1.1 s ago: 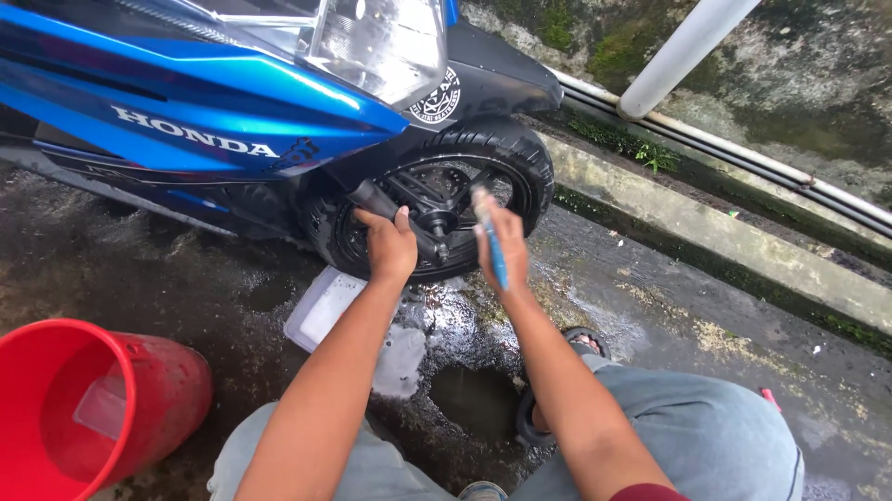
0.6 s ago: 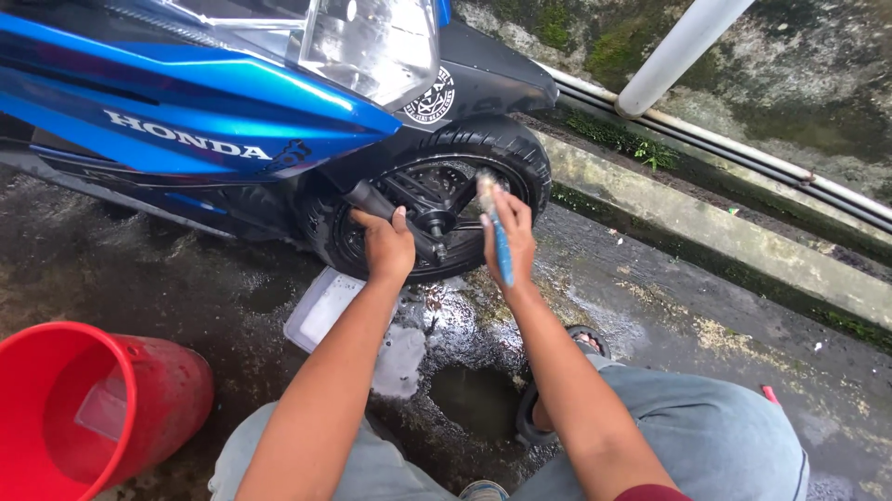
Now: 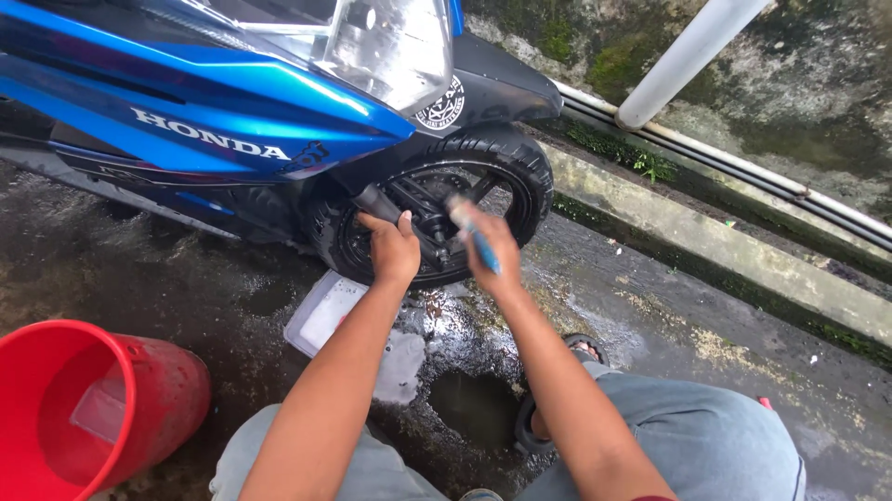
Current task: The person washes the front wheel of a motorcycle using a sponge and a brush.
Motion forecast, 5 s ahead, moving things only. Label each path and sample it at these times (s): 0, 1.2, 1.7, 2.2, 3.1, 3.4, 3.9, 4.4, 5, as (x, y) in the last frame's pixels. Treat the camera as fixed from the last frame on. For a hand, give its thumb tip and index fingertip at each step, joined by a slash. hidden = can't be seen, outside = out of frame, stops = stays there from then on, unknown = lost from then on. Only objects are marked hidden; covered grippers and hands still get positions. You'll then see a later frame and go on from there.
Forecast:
blue-handled brush: (472, 231) (458, 222) (461, 225) (483, 212) (427, 219) (425, 213) (451, 213) (449, 233) (453, 235)
right hand: (458, 230)/(461, 207) (455, 239)/(454, 220) (457, 243)/(457, 224) (466, 223)/(471, 204) (427, 235)/(432, 217) (431, 235)/(438, 214) (447, 232)/(452, 212) (447, 240)/(443, 211) (455, 240)/(448, 212)

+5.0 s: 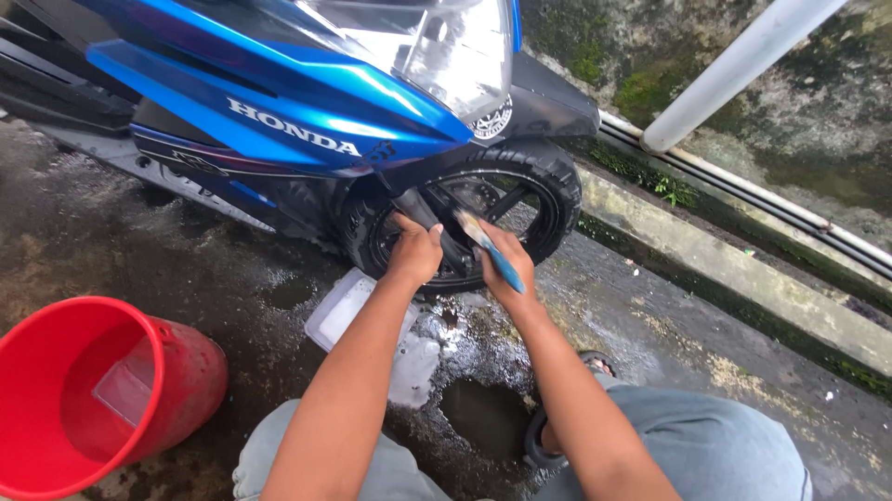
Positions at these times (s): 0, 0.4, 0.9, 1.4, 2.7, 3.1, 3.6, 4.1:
blue-handled brush: (482, 241) (533, 243) (542, 231) (517, 216) (537, 213) (472, 222) (473, 218) (474, 268)
left hand: (436, 228)/(398, 216) (436, 228)/(398, 216) (439, 227)/(399, 214) (442, 225)/(404, 213) (445, 225)/(405, 212) (439, 231)/(405, 213) (421, 244)/(410, 215) (377, 217)/(388, 198)
right hand: (483, 246)/(479, 218) (523, 237)/(538, 231) (561, 227)/(544, 228) (518, 195)/(518, 195) (551, 203)/(540, 212) (463, 206)/(463, 190) (459, 208)/(457, 192) (472, 248)/(464, 230)

